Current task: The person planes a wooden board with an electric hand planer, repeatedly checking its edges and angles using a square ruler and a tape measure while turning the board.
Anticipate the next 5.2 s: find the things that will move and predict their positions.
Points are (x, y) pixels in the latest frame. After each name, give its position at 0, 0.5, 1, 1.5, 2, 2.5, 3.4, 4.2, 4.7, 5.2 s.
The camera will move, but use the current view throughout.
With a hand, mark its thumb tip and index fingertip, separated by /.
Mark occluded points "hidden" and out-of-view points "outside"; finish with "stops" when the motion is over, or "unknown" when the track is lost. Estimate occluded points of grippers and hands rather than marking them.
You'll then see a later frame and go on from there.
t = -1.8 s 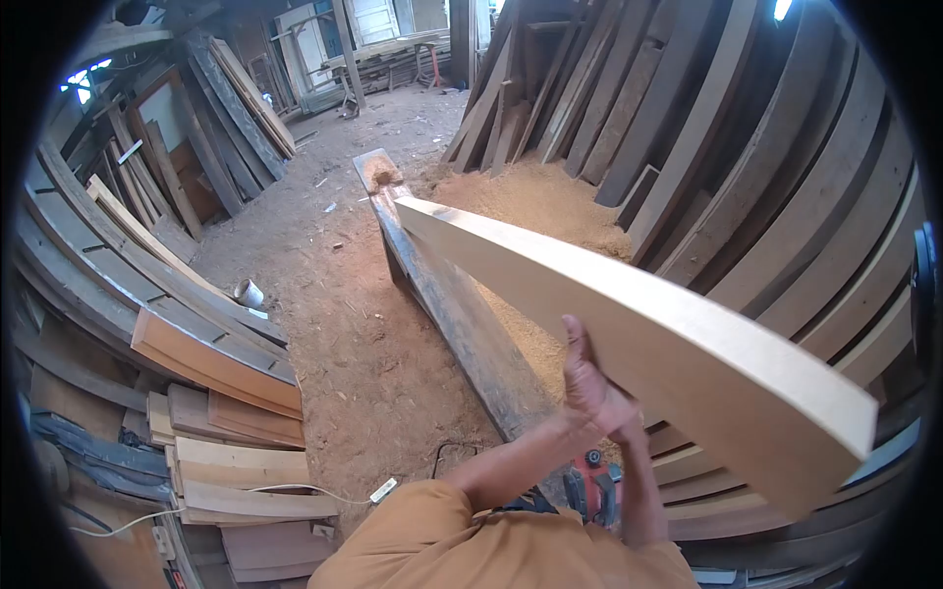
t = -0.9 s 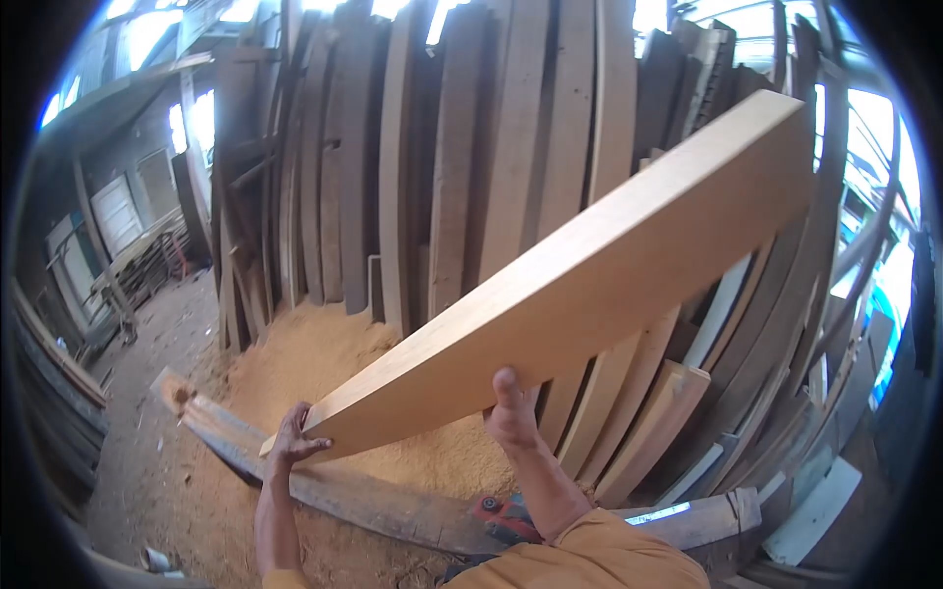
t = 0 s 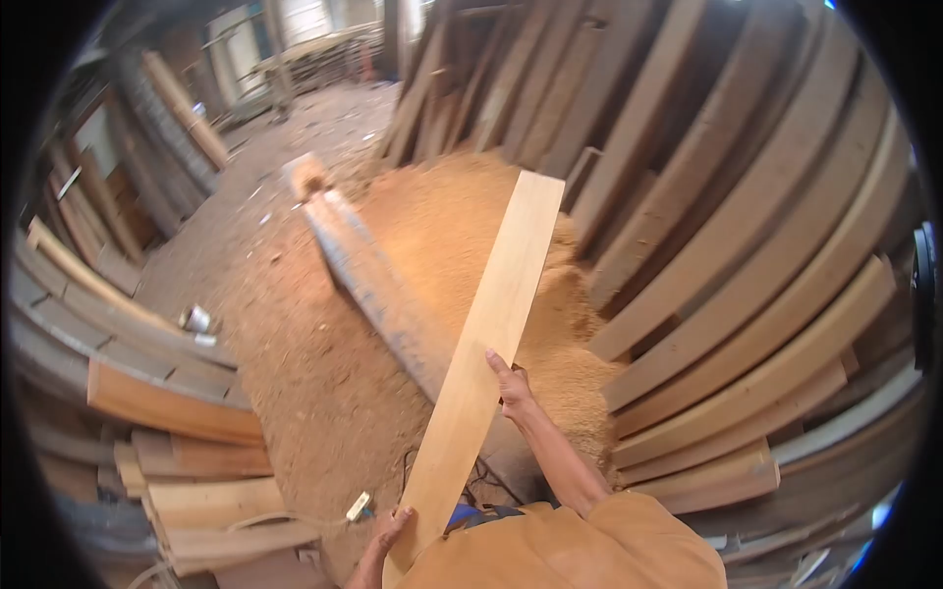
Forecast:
long pale wooden board: (474, 368) (387, 390) (409, 392) (409, 394) (425, 389) (433, 379) (413, 384) (385, 371) (391, 351) (391, 376)
left hand: (412, 509)/(408, 514) (379, 504)/(387, 514) (376, 420)/(390, 437) (398, 530)/(401, 532) (440, 519)/(436, 520) (471, 524)/(456, 521) (491, 512)/(490, 504) (405, 472)/(468, 379) (399, 449)/(458, 354) (372, 483)/(444, 384)
right hand: (487, 351)/(485, 354) (394, 375)/(401, 375) (467, 436)/(467, 441) (479, 453)/(479, 457) (482, 503)/(493, 501) (482, 526)/(498, 521) (511, 507)/(506, 504) (562, 432)/(507, 401) (581, 397)/(515, 370) (542, 435)/(493, 391)

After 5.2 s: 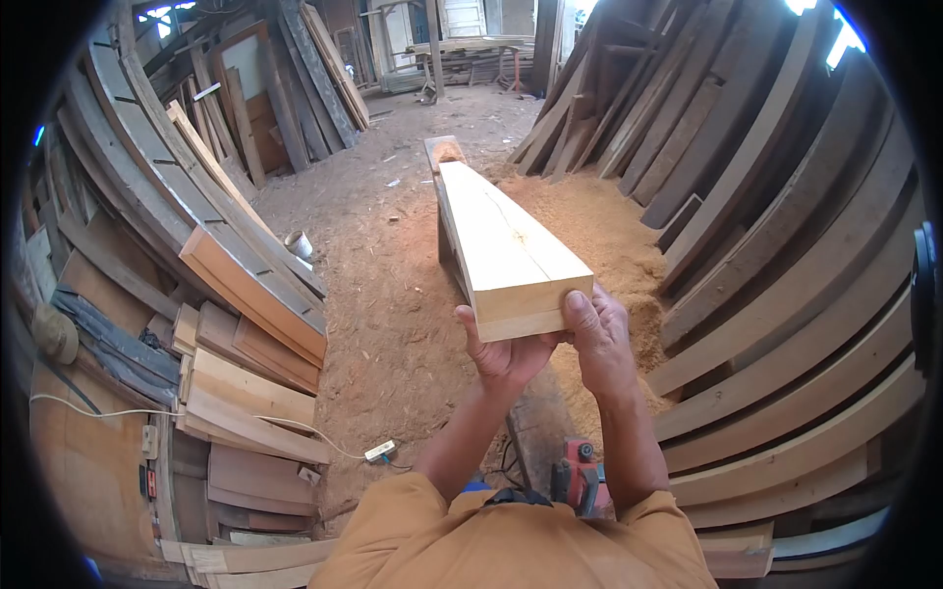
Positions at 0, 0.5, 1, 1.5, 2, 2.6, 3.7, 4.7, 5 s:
long pale wooden board: (491, 228) (500, 222) (516, 225) (506, 228) (515, 228) (508, 240) (445, 265) (446, 279) (448, 285)
yellow tape measure: hidden hidden hidden hidden hidden (604, 537) (516, 348) (512, 338) (518, 339)
left hand: (440, 312)/(520, 258) (451, 266)/(530, 255) (457, 270)/(540, 258) (448, 299)/(505, 260) (462, 296)/(515, 255) (453, 306)/(502, 274) (419, 384)/(452, 388) (421, 367)/(419, 372) (421, 368)/(418, 372)
right hand: (572, 290)/(551, 273) (578, 305)/(544, 295) (588, 302)/(551, 297) (617, 463)/(620, 472) (592, 532)/(600, 534) (607, 533)/(614, 534) (529, 366)/(533, 348) (528, 373)/(516, 351) (532, 373)/(519, 352)

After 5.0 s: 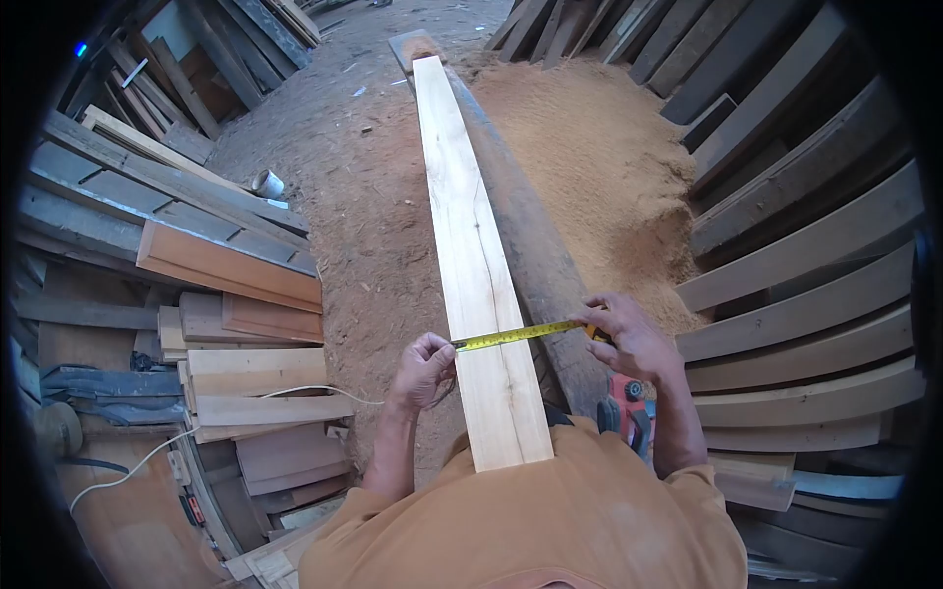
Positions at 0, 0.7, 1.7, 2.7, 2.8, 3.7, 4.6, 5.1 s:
long pale wooden board: (466, 228) (464, 226) (633, 214) (520, 246) (529, 250) (529, 256) (526, 249) (534, 268)
red electric hand planer: (631, 415) (631, 415) (631, 415) (628, 417) (637, 418) (609, 414) (559, 286) (609, 424)
yellow tape measure: (598, 331) (602, 341) hidden (638, 501) stops
left hand: (451, 347)/(447, 351) (455, 366)/(489, 354) (509, 296)/(657, 236) (576, 385)/(547, 366) (583, 380)/(554, 363) (552, 395)/(558, 385) stops
right hand: (597, 346)/(579, 318) (599, 359)/(586, 326) (639, 476)/(643, 475) (628, 438)/(633, 420) (639, 433)/(642, 415) (622, 435)/(613, 421) (567, 275)/(561, 286) (619, 449)/(614, 429)

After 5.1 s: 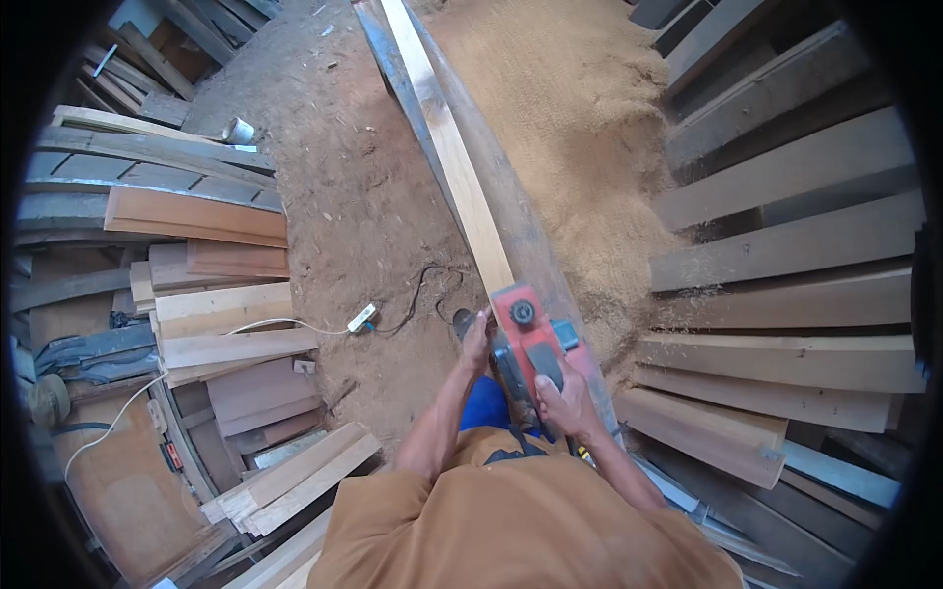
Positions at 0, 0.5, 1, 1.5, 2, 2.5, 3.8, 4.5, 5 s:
long pale wooden board: (458, 169) (424, 126) (450, 162) (445, 155) (457, 183) (413, 126) (447, 150) (397, 83) (422, 109)
red electric hand planer: (536, 350) (450, 122) (502, 279) (475, 223) (502, 304) (478, 246) (522, 312) (428, 85) (455, 147)
left hand: (481, 311)/(498, 305) (481, 312)/(494, 309) (472, 311)/(493, 308) (475, 311)/(497, 309) (468, 312)/(493, 317) (466, 317)/(496, 314) (470, 308)/(493, 300) (488, 331)/(505, 328) (460, 336)/(466, 336)
right hand: (541, 383)/(542, 357) (434, 86)/(439, 108) (498, 288)/(500, 289) (470, 211)/(475, 222) (503, 326)/(504, 313) (468, 246)/(471, 254) (522, 334)/(524, 328) (411, 52)/(420, 79) (442, 119)/(449, 142)

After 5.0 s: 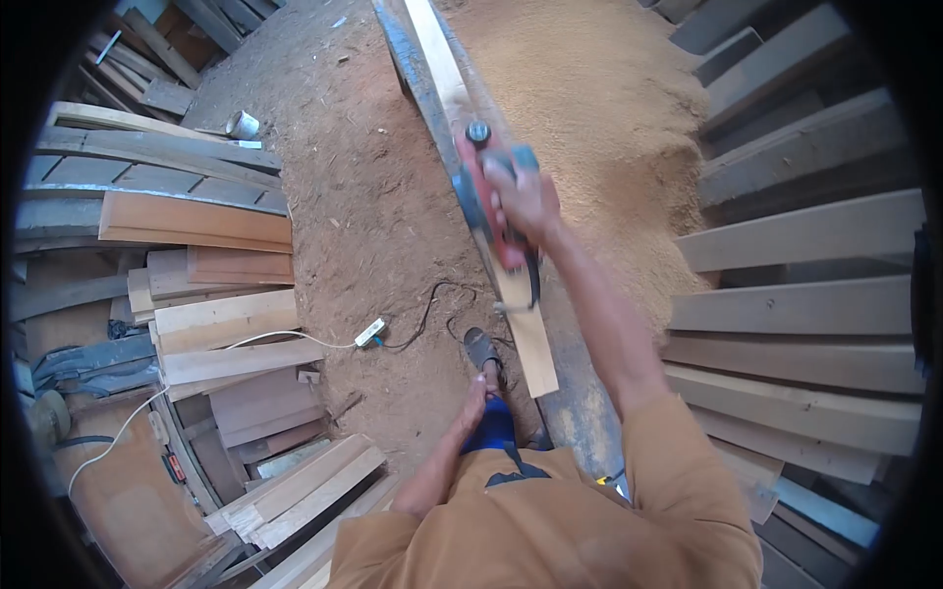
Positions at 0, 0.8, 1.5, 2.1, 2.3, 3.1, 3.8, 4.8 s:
long pale wooden board: (494, 221) (494, 221) (548, 220) (609, 294) (613, 292) (622, 493) outside (397, 564)
red electric hand planer: (494, 188) (502, 243) (607, 378) (581, 386) (579, 395) stops
metal square ruler: hidden hidden (648, 526) (648, 526) (648, 526) (628, 515) (689, 491) (547, 473)
left hand: (480, 375)/(485, 372) (477, 382)/(483, 378) (545, 334)/(506, 313) (545, 330)/(529, 314) (545, 338)/(531, 321) (466, 446)/(539, 392) (425, 450)/(505, 404) (416, 437)/(457, 401)
right hand: (488, 165)/(492, 189) (502, 237)/(502, 232) (607, 388)/(613, 372) (592, 415)/(599, 397) (633, 457)/(628, 458) (598, 501)/(605, 499) (679, 470)/(685, 464) (637, 420)/(630, 426)

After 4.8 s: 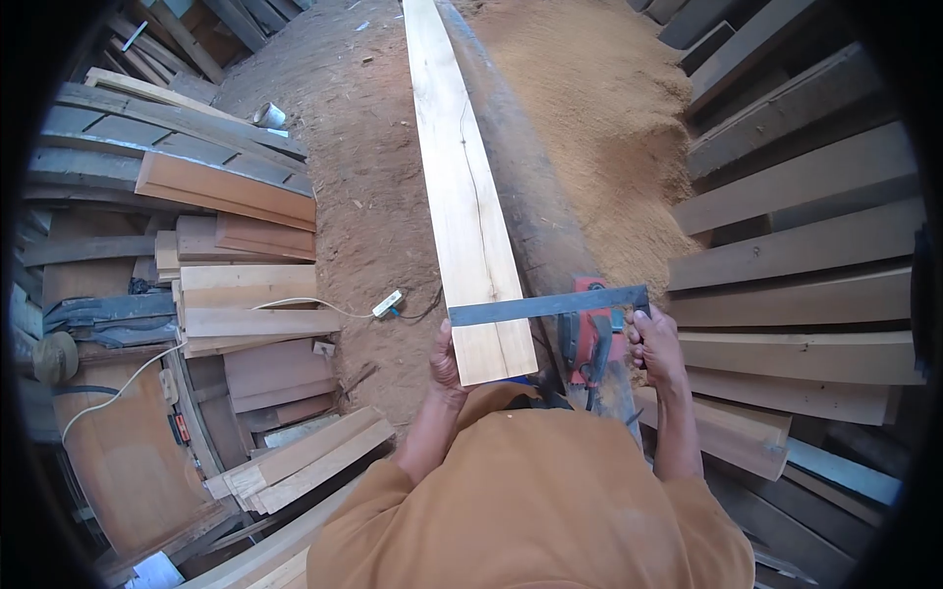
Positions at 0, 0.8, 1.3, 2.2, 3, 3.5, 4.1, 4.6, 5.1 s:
long pale wooden board: (461, 184) (444, 161) (435, 164) (440, 129) (438, 119) (477, 128) (509, 70) (515, 95) (480, 169)
metal square ruler: (560, 303) (494, 259) (392, 248) (407, 140) (403, 107) (705, 314) (665, 455) (672, 451) (684, 452)
left hand: (441, 323)/(477, 301) (446, 339)/(476, 314) (480, 373)/(492, 335) (494, 374)/(493, 330) (494, 377)/(483, 326) (453, 305)/(505, 274) (472, 162)/(628, 99) (497, 212)/(624, 163) (511, 331)/(498, 308)
right hand: (637, 311)/(632, 320) (576, 276)/(570, 271) (496, 239)/(487, 231) (487, 154)/(475, 146) (482, 132)/(475, 123) (687, 297)/(683, 296) (636, 452)/(635, 450) (633, 445)/(636, 445) (599, 355)/(615, 333)

